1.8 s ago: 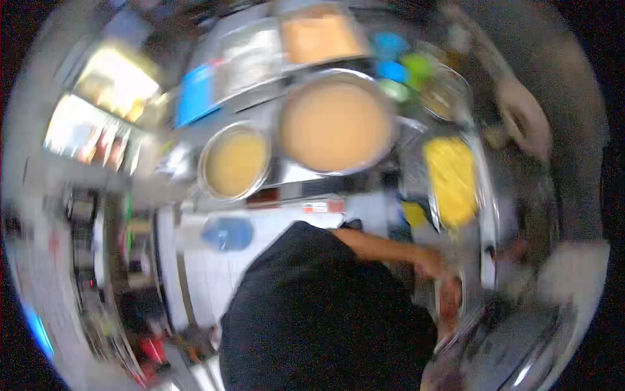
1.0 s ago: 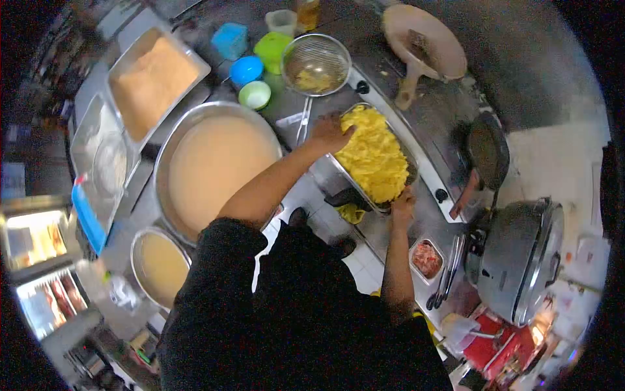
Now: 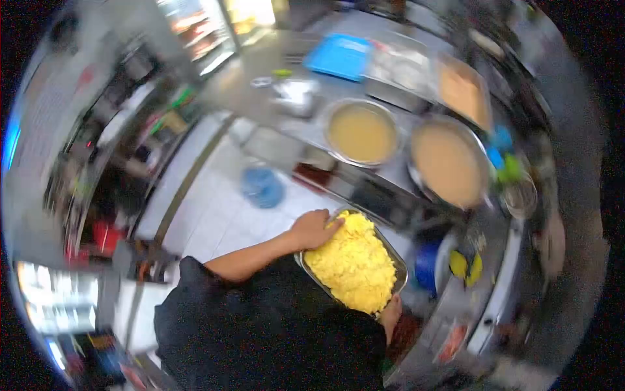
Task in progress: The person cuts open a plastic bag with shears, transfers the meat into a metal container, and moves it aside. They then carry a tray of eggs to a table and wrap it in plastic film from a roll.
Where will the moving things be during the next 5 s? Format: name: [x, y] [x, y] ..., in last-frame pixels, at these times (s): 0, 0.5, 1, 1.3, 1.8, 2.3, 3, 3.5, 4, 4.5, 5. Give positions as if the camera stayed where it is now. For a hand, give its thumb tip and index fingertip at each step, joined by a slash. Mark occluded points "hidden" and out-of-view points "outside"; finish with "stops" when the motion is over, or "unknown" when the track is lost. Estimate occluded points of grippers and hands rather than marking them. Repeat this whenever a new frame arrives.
metal tray of scrambled eggs: [353, 262] [303, 280] [235, 205] [253, 134] [291, 82] [300, 84] stops
roll of plastic film: hidden [190, 118] [190, 118] [190, 118] [190, 118] [198, 125] [214, 139] [256, 173] [274, 175] [270, 167] [284, 161]
left hand: [343, 221]/[325, 223] [231, 258]/[232, 266] [179, 170]/[182, 186] [220, 94]/[215, 107] [253, 44]/[259, 40] [193, 136]/[192, 133] [127, 67]/[139, 45] [168, 118]/[200, 99] [232, 116]/[248, 117] [251, 102]/[251, 109] [259, 93]/[261, 98]
right hand: [394, 295]/[390, 294] [374, 283]/[366, 277] [265, 187]/[273, 199] [277, 116]/[274, 130] [266, 119]/[270, 120] [196, 155]/[200, 157] [141, 100]/[170, 76] [192, 108]/[216, 114] [254, 127]/[265, 138] [263, 102]/[264, 113] [282, 98]/[277, 110]

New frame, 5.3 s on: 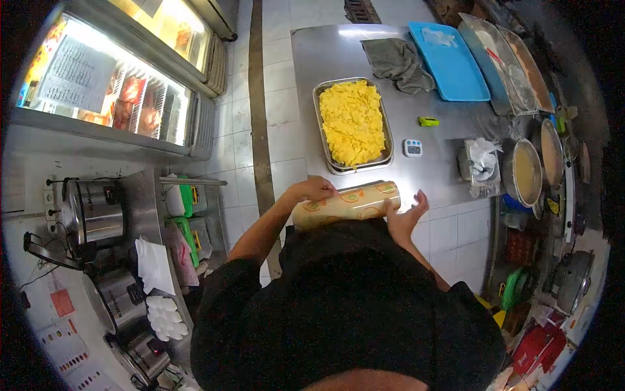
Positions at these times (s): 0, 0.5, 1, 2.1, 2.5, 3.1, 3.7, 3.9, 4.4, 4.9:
roll of plastic film: [347, 205] [355, 202] [346, 196] [352, 194] [348, 192] [348, 192] [357, 193] [364, 196] [356, 198] [361, 189]
left hand: [334, 195]/[333, 196] [343, 191]/[337, 189] [334, 191]/[324, 181] [319, 182]/[313, 186] [328, 189]/[323, 188] [322, 188]/[318, 188] [319, 190]/[312, 189] [320, 202]/[310, 198] [313, 252]/[289, 213] [311, 77]/[311, 78]
right hand: [386, 198]/[407, 189] [363, 156]/[365, 150] [369, 197]/[375, 194] [390, 193]/[391, 191] [369, 191]/[372, 183] [366, 184]/[372, 187] [394, 205]/[403, 210] [406, 207]/[420, 211] [481, 213]/[485, 199] [373, 77]/[377, 80]

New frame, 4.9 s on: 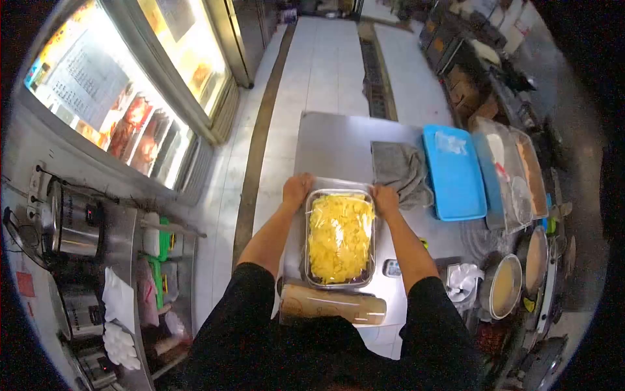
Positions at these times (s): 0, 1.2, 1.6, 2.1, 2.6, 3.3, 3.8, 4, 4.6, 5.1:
metal tray of scrambled eggs: [340, 238] [339, 238] [340, 239] [342, 238] [340, 240] [361, 211] [357, 300] [352, 299] [345, 300] [341, 296]
roll of plastic film: [333, 306] [333, 306] [333, 306] [333, 306] [333, 306] [333, 306] [333, 306] [333, 247] [338, 240] [338, 228]
left hand: [310, 177]/[310, 177] [312, 233]/[303, 239] [299, 234]/[296, 245] [313, 194]/[312, 188] [306, 227]/[302, 220] [312, 195]/[312, 193] [336, 272]/[332, 269] [353, 249]/[351, 241] [361, 253]/[373, 233] [373, 249]/[394, 235]
right hand: [373, 189]/[376, 191] [375, 221]/[377, 229] [373, 223]/[378, 230] [376, 220]/[376, 222] [374, 240]/[370, 245] [411, 230]/[405, 230] [374, 324]/[367, 323] [366, 327]/[360, 325] [380, 268]/[391, 265] [369, 264]/[379, 263]

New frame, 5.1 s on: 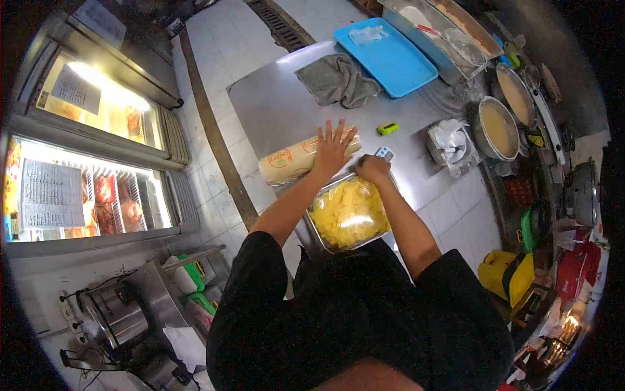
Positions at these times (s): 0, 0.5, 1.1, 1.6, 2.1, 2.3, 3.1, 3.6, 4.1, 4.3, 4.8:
roll of plastic film: [309, 155] [306, 148] [311, 141] [273, 182] [239, 222] [182, 270] [139, 314] [149, 347] [173, 322] [182, 307] [178, 311]
left hand: [346, 153]/[354, 130] [352, 155]/[355, 147] [358, 146]/[350, 135] [269, 175]/[249, 185] [193, 230]/[190, 237] [142, 284]/[146, 289] [80, 331]/[90, 330] [103, 366]/[105, 364] [126, 344]/[128, 341] [140, 319]/[148, 327] [129, 319]/[140, 327]
right hand: [354, 169]/[364, 164] [350, 164]/[360, 165] [351, 159]/[360, 164] [346, 161]/[352, 165] [358, 165]/[361, 172] [375, 162]/[376, 171] [375, 158]/[377, 168] [373, 159]/[377, 165] [378, 156]/[376, 161] [381, 158]/[379, 162] [341, 252]/[340, 241]

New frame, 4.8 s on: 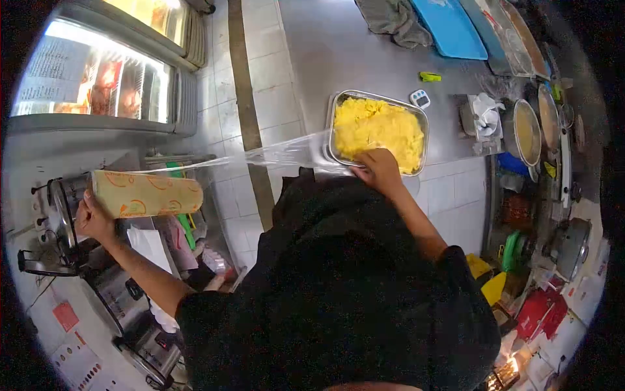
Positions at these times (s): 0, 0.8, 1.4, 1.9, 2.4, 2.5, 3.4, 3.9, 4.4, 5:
roll of plastic film: [146, 195] [175, 135] [257, 17] [319, 4] [325, 12] [325, 15] [325, 1] stops
left hand: [85, 189]/[96, 205] [144, 111]/[140, 125] outside outside outside outside [371, 79]/[363, 81] [345, 75]/[344, 79] [339, 74]/[339, 79] [338, 76]/[334, 77]
right hand: [356, 170]/[359, 157] [333, 168]/[331, 161] [308, 49]/[316, 19] [367, 79]/[371, 78] [405, 100]/[402, 106] [410, 106]/[404, 111] [384, 99]/[390, 104] [400, 86]/[406, 98] [417, 83]/[418, 94] [407, 83]/[411, 98]

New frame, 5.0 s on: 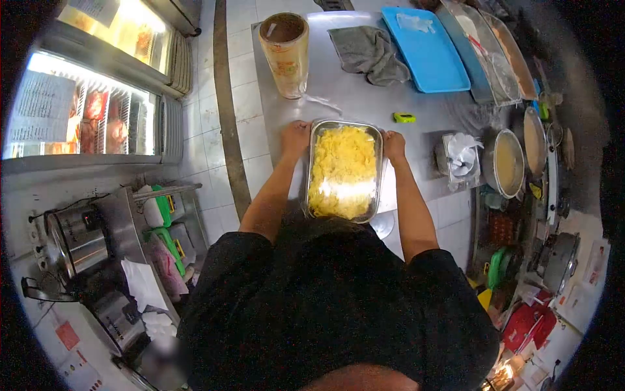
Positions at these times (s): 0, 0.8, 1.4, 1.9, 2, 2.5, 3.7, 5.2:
left hand: [309, 126]/[306, 126] [300, 168]/[304, 161] [344, 122]/[345, 114] [346, 118]/[336, 117] [347, 117]/[336, 115] [320, 108]/[322, 107] [324, 136]/[316, 128] [327, 110]/[318, 109]
right hand: [380, 129]/[383, 142] [376, 165]/[374, 157] [346, 122]/[348, 122] [351, 115]/[346, 118] [353, 114]/[349, 117] [359, 113]/[358, 119] [358, 111]/[361, 121] [345, 110]/[342, 110]

